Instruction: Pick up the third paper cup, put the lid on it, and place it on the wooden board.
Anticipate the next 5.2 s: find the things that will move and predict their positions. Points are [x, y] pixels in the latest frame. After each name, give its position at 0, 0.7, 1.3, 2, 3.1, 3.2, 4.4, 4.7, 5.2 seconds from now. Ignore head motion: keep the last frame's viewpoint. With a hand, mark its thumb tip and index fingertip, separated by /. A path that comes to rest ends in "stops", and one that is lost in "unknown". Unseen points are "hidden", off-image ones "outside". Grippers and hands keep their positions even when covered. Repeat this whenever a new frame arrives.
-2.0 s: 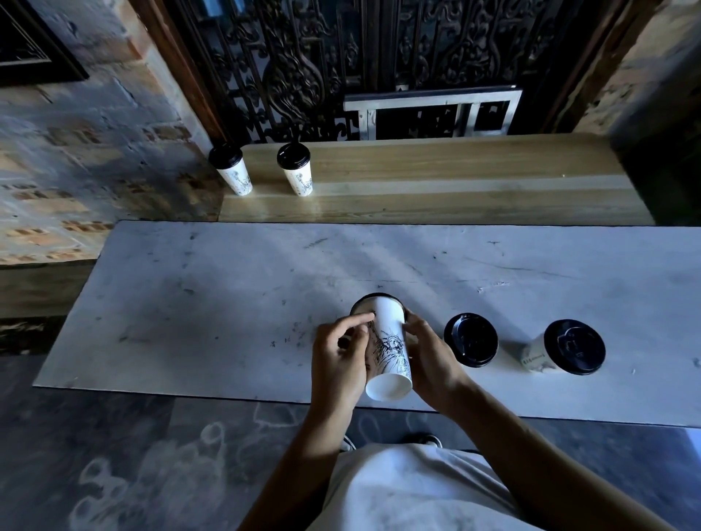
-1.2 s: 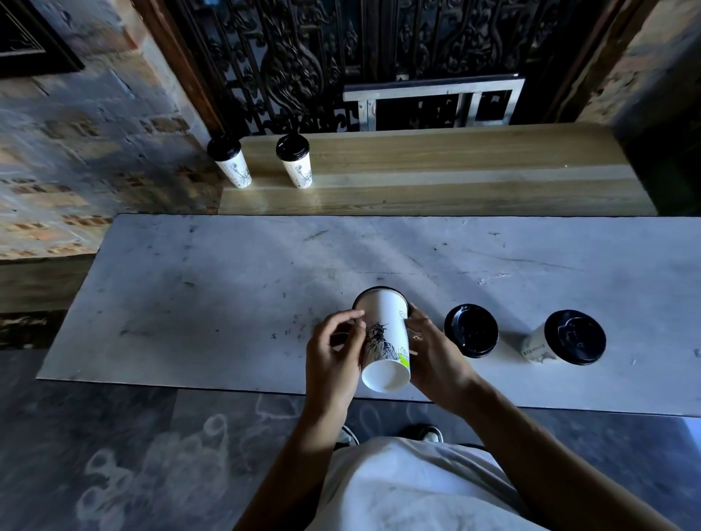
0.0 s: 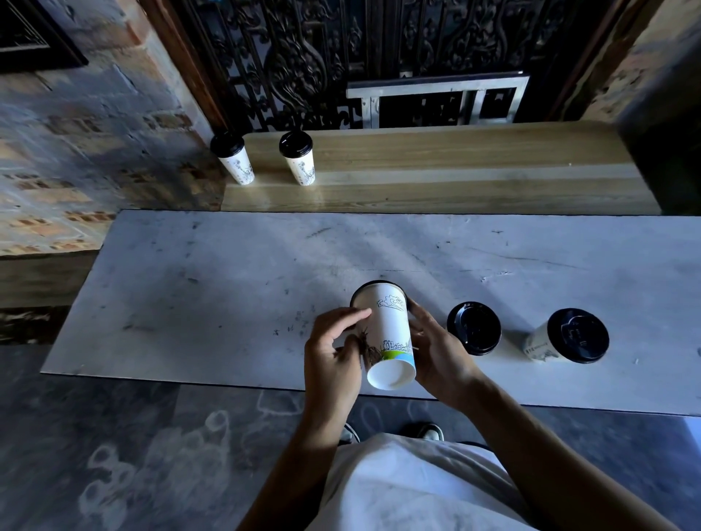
white paper cup with black lid: [384, 333] [383, 335] [387, 331] [387, 339] [386, 335] [386, 334] [371, 325] [352, 313] [359, 191]
left hand: [348, 345]/[366, 313] [357, 327]/[362, 315] [356, 338]/[364, 316] [346, 358]/[372, 321] [355, 357]/[373, 324] [355, 357]/[372, 327] [352, 336]/[352, 324] [351, 323]/[334, 303] [358, 226]/[349, 200]
right hand: [408, 308]/[394, 308] [405, 314]/[391, 311] [407, 316]/[389, 321] [407, 321]/[395, 304] [402, 319]/[385, 319] [402, 319]/[385, 317] [387, 331]/[376, 322] [370, 320]/[368, 303] [361, 228]/[368, 200]

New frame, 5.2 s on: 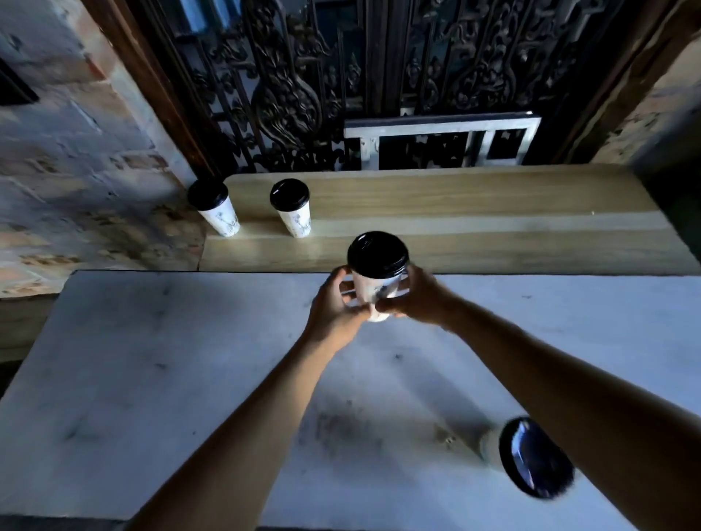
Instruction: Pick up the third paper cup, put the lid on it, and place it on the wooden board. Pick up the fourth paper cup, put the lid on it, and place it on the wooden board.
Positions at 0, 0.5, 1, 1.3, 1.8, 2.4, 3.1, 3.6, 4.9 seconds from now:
white paper cup with black lid: [378, 274] [373, 202] stops
white paper cup with black lid: [527, 454] [527, 454] [527, 454] [527, 454] [527, 454] [527, 454] [545, 489] [608, 497] [561, 476]
left hand: [376, 314]/[361, 276] [368, 232]/[359, 209] [367, 232]/[363, 216] [370, 245]/[351, 218] [391, 302]/[382, 276] [472, 480]/[459, 402] [578, 527]/[534, 468] outside/[588, 469] [546, 444]/[524, 440]
right hand: [377, 313]/[384, 273] [377, 230]/[378, 196] [381, 231]/[385, 210] [396, 240]/[398, 208] [423, 288]/[428, 257] [521, 438]/[507, 383] [546, 433]/[513, 405] [615, 414]/[569, 418] [603, 461]/[553, 422]

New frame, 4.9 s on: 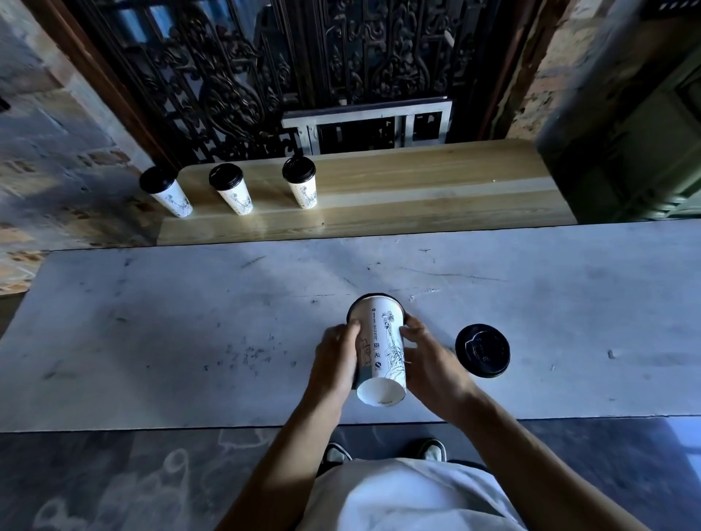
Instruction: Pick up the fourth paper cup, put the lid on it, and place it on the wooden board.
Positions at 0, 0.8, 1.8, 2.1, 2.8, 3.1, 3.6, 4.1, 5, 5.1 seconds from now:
white paper cup with black lid: [379, 348] [380, 353] [389, 353] [386, 352] [388, 354] [384, 355] [387, 354] [386, 353] [396, 366] [394, 362]
left hand: [357, 320]/[358, 328] [357, 331]/[357, 323] [351, 351]/[366, 328] [353, 337]/[359, 334] [350, 352]/[363, 331] [349, 347]/[361, 333] [360, 341]/[364, 333] [353, 346]/[366, 334] [349, 365]/[372, 342] [351, 358]/[369, 342]
right hand: [398, 330]/[383, 317] [406, 344]/[396, 315] [407, 340]/[394, 322] [410, 335]/[388, 334] [406, 338]/[389, 336] [406, 344]/[389, 333] [405, 355]/[395, 327] [410, 349]/[400, 323] [411, 336]/[395, 334] [414, 334]/[393, 331]

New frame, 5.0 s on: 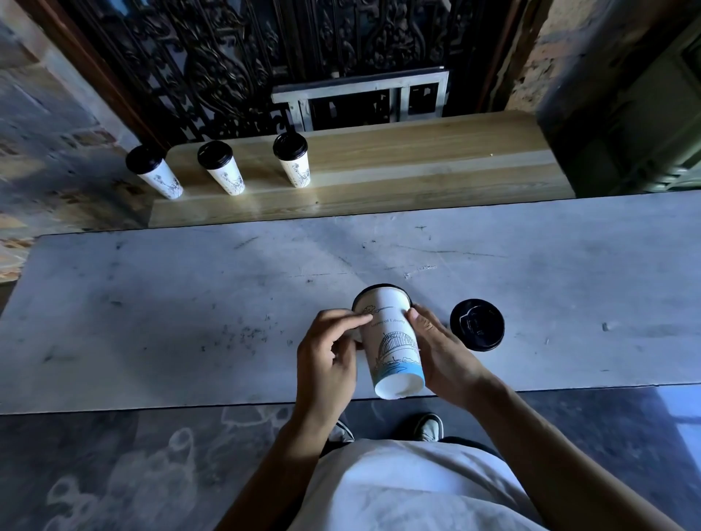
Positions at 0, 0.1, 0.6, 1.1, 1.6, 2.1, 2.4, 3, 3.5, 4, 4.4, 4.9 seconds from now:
white paper cup with black lid: [390, 340] [388, 337] [384, 331] [382, 329] [379, 322] [365, 316] [346, 290] [360, 160] [359, 151] stops
left hand: [342, 340]/[365, 317] [344, 334]/[362, 317] [354, 328]/[360, 312] [358, 330]/[363, 318] [361, 327]/[356, 321] [349, 329]/[344, 314] [339, 307]/[331, 288] [365, 191]/[353, 171] [357, 176]/[347, 155] [359, 190]/[341, 164] [372, 207]/[353, 184] [405, 301]/[413, 269]
right hand: [404, 310]/[389, 309] [408, 308]/[387, 307] [404, 326]/[387, 314] [398, 315]/[385, 311] [399, 327]/[394, 295] [378, 322]/[374, 313] [355, 317]/[365, 277] [367, 193]/[372, 165] [361, 176]/[363, 151] [368, 186]/[371, 154] [394, 196]/[400, 168] [459, 264]/[460, 244]

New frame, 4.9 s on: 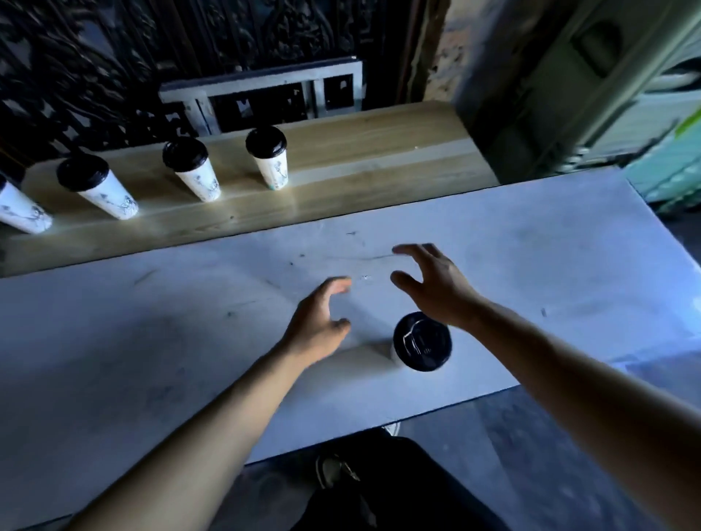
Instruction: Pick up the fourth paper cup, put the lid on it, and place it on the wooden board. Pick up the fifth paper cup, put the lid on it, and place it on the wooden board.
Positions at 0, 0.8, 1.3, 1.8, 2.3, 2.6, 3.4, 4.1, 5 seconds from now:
white paper cup with black lid: [421, 342] [456, 329] [489, 309] [476, 301] [462, 313] [440, 303] [455, 311] [449, 315] [447, 308]
left hand: [342, 326]/[347, 286] [470, 352]/[425, 333] [512, 333]/[460, 312] [485, 337]/[445, 309] [480, 305]/[437, 305] [410, 276]/[431, 300] [430, 294]/[424, 280] [405, 312]/[439, 300] [412, 308]/[419, 302]
right hand: [395, 277]/[394, 253] [466, 303]/[443, 287] [468, 255]/[441, 286] [453, 254]/[428, 267] [448, 232]/[421, 250] [455, 265]/[428, 264] [454, 292]/[428, 284] [448, 297]/[431, 280] [456, 298]/[437, 279]

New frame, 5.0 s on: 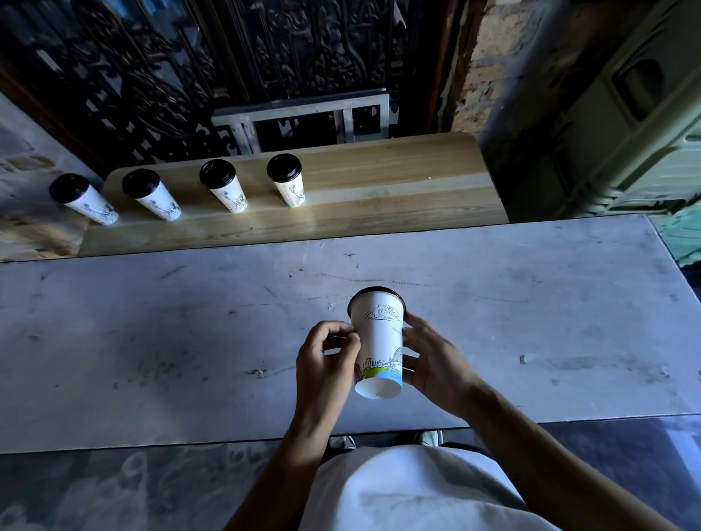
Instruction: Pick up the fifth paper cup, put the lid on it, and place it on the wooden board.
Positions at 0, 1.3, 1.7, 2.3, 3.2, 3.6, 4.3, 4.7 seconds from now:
left hand: [351, 335]/[354, 332] [352, 342]/[360, 341] [352, 347]/[361, 335] [348, 339]/[363, 331] [339, 340]/[359, 319] [363, 327]/[356, 324] [350, 332]/[354, 327] [353, 340]/[359, 326]
right hand: [400, 332]/[390, 312] [403, 327]/[386, 326] [400, 328]/[388, 308] [405, 328]/[391, 305] [400, 344]/[389, 302] [402, 347]/[396, 299] [395, 342]/[402, 293] [394, 335]/[392, 309]

